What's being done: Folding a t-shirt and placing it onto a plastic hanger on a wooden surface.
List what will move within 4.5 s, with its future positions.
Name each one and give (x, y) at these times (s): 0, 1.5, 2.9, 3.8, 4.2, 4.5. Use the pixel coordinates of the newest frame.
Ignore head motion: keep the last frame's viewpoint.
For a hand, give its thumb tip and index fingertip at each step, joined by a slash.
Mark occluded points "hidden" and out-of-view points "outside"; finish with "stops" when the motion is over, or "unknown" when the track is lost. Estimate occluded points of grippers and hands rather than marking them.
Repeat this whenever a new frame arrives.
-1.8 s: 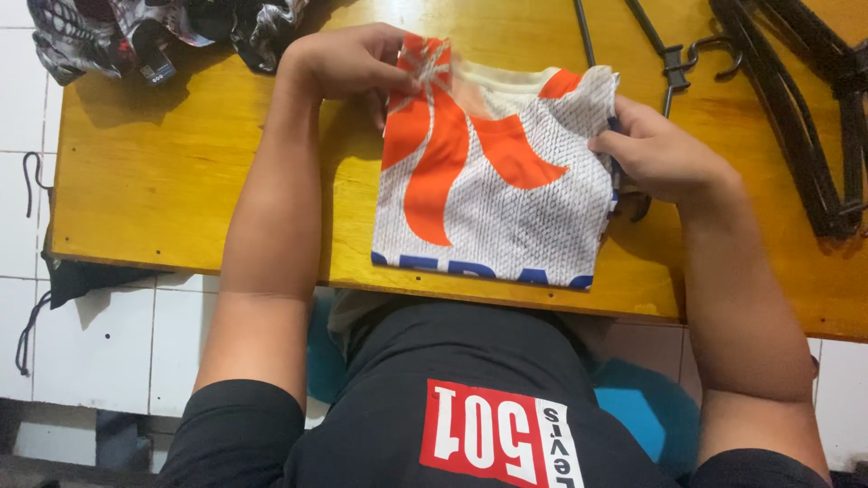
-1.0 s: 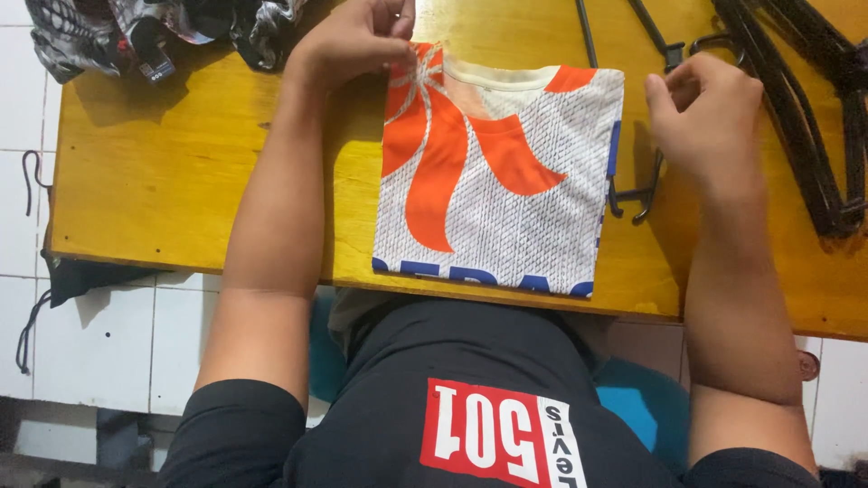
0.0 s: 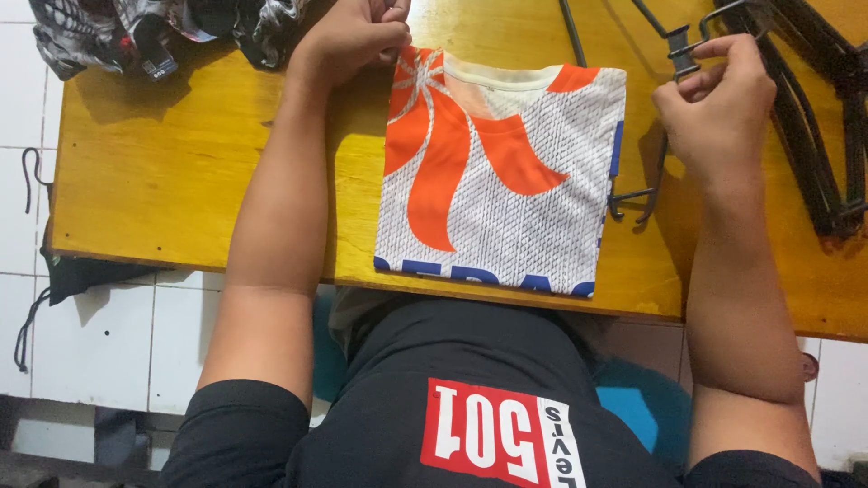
black plastic hanger: (635, 68) (593, 97) (700, 67) (691, 89) (614, 117) (648, 92)
left hand: (403, 42)/(385, 31) (411, 70)/(406, 54) (565, 170)/(595, 138) (575, 310)/(622, 281) (572, 338)/(626, 312) (573, 338)/(623, 317)
right hand: (671, 83)/(701, 49) (630, 80)/(623, 79) (773, 26)/(742, 40) (764, 25)/(722, 59) (650, 62)/(631, 98) (695, 41)/(676, 80)

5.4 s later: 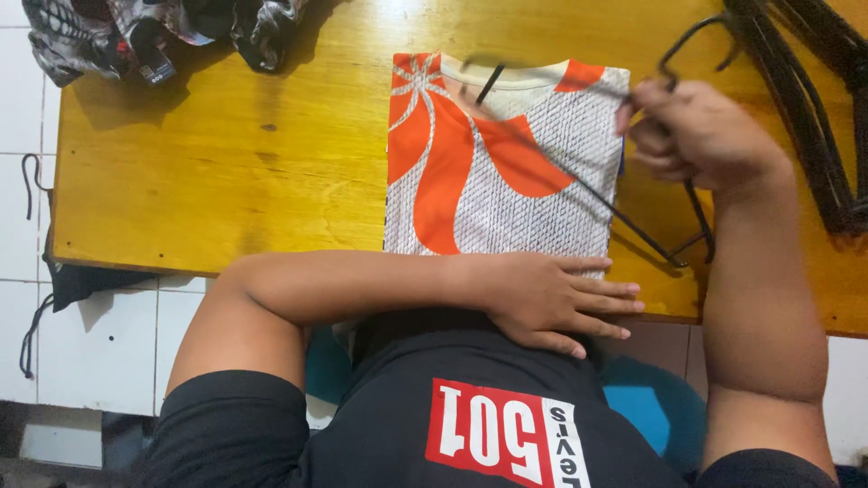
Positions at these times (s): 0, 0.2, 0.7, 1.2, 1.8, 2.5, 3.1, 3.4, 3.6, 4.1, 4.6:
black plastic hanger: (617, 141) (568, 176) (552, 206) (564, 183) (650, 109) (678, 95) (501, 238) (480, 184) (478, 138) (587, 100) (504, 182)
left hand: (577, 353)/(623, 332) (574, 356)/(617, 334) (574, 356)/(614, 332) (577, 359)/(610, 333) (577, 355)/(609, 332) (575, 356)/(601, 345) (578, 354)/(582, 337) (583, 369)/(607, 355) (579, 374)/(595, 355) (366, 12)/(414, 31) (435, 69)/(401, 66)
right hand: (649, 86)/(628, 127) (590, 126)/(578, 165) (559, 169)/(559, 208) (570, 137)/(580, 170) (678, 62)/(681, 107) (711, 47)/(715, 86) (501, 250)/(491, 243) (478, 216)/(471, 206) (473, 178)/(469, 173) (591, 102)/(598, 89) (497, 139)/(505, 169)

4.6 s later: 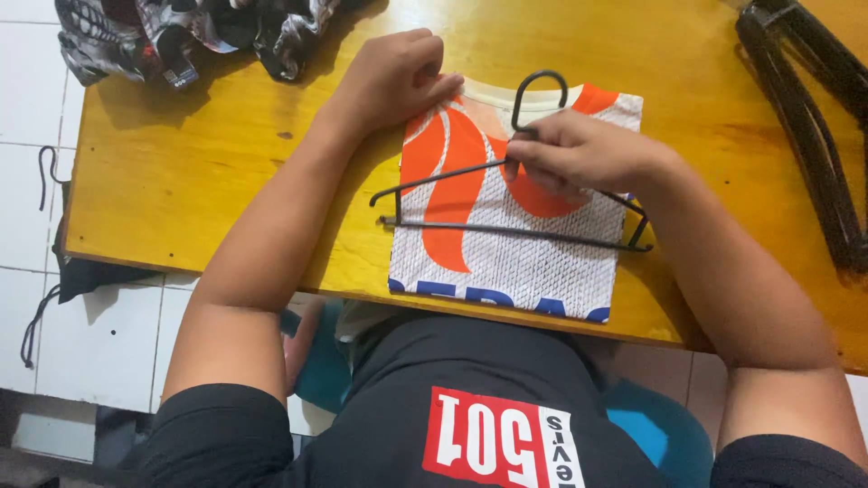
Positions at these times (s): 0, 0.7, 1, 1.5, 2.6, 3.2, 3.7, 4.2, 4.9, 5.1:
black plastic hanger: (517, 194) (518, 181) (517, 183) (492, 242) (614, 93) (582, 105) (517, 123) (502, 132) (478, 126) (476, 122)
left hand: (454, 81)/(421, 77) (436, 66)/(427, 58) (436, 67)/(428, 58) (437, 67)/(429, 59) (447, 113)/(460, 109) (442, 103)/(453, 95) (455, 99)/(457, 95) (451, 55)/(457, 15) (403, 37)/(420, 38) (410, 31)/(420, 44)
right hand: (513, 151)/(518, 181) (521, 130)/(523, 168) (514, 134)/(521, 166) (480, 207)/(505, 228) (622, 29)/(635, 42) (571, 52)/(591, 55) (517, 105)/(510, 70) (488, 130)/(475, 88) (606, 75)/(616, 77) (589, 100)/(614, 80)

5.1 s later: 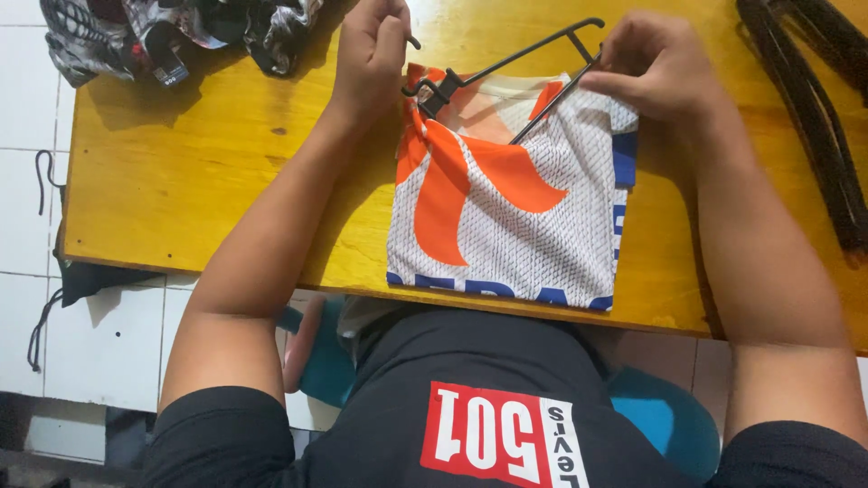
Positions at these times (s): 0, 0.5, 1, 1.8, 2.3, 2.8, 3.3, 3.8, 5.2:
black plastic hanger: (469, 115) (464, 115) (465, 123) (471, 137) (473, 146) (475, 146) (491, 162) (496, 164) (512, 156)
left hand: (398, 25)/(408, 37) (419, 18)/(417, 50) (430, 39)/(413, 67) (449, 76)/(413, 97) (455, 93)/(419, 106) (456, 93)/(418, 105) (479, 94)/(444, 114) (482, 89)/(445, 119) (563, 345)/(615, 329)
right hand: (585, 88)/(609, 67) (609, 113)/(608, 97) (608, 86)/(607, 78) (615, 75)/(611, 69) (623, 65)/(619, 59) (629, 60)/(624, 56) (619, 70)/(615, 63) (594, 55)/(599, 58) (444, 159)/(470, 148)

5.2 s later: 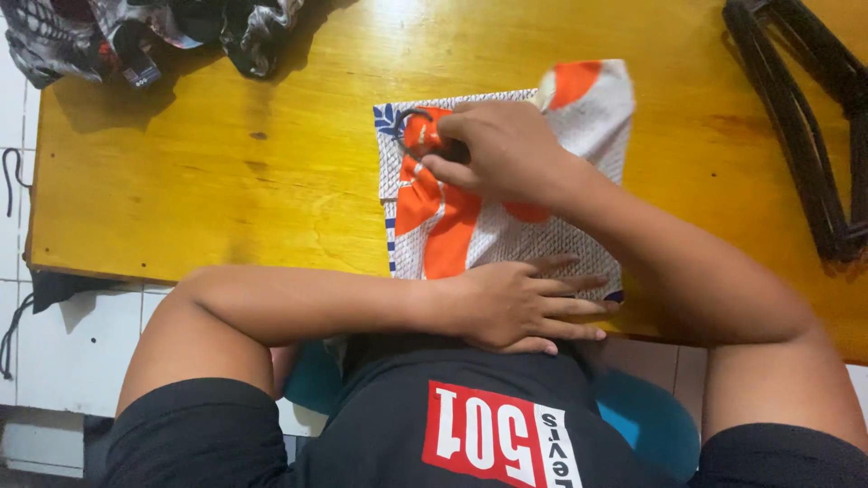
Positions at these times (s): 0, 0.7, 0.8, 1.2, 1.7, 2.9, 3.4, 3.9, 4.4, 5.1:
black plastic hanger: (499, 163) (505, 131) (510, 117) (513, 127) (518, 120) (530, 102) (527, 101) (526, 101) (532, 105) (537, 100)
left hand: (551, 349)/(600, 332) (556, 347)/(604, 328) (555, 350)/(603, 329) (569, 320)/(610, 299) (563, 279)/(600, 245) (568, 292)/(610, 250) (567, 289)/(608, 249) (569, 298)/(610, 255) (567, 298)/(610, 258) (469, 220)/(449, 160)
right hand: (433, 166)/(458, 155) (468, 75)/(488, 79) (479, 57)/(501, 69) (491, 78)/(499, 76) (473, 70)/(495, 76) (537, 29)/(562, 54) (575, 87)/(582, 75) (541, 71)/(572, 79) (550, 76)/(582, 74) (589, 209)/(623, 180)

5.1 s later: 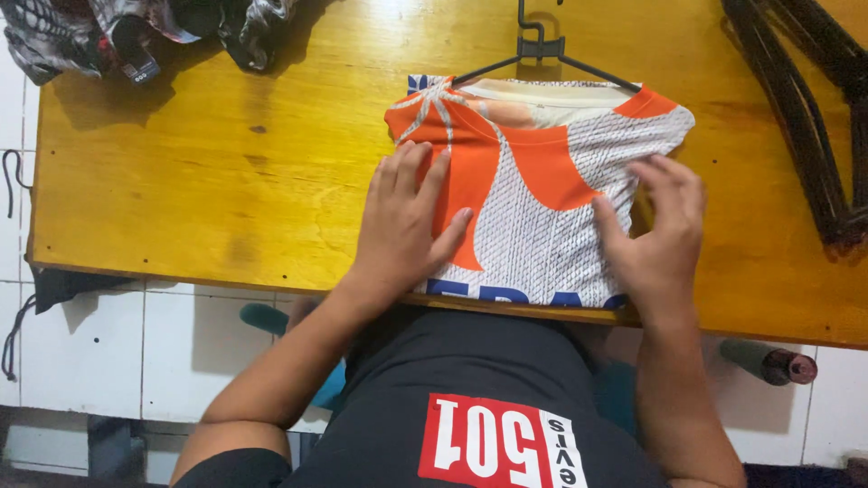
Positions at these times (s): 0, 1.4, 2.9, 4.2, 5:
left hand: (470, 213)/(449, 152) (451, 69)/(456, 69) (458, 90)/(460, 91) (408, 159)/(410, 93) (417, 150)/(400, 125)
right hand: (593, 201)/(629, 171) (637, 115)/(641, 110) (647, 103)/(647, 102) (634, 154)/(666, 110) (593, 169)/(634, 112)

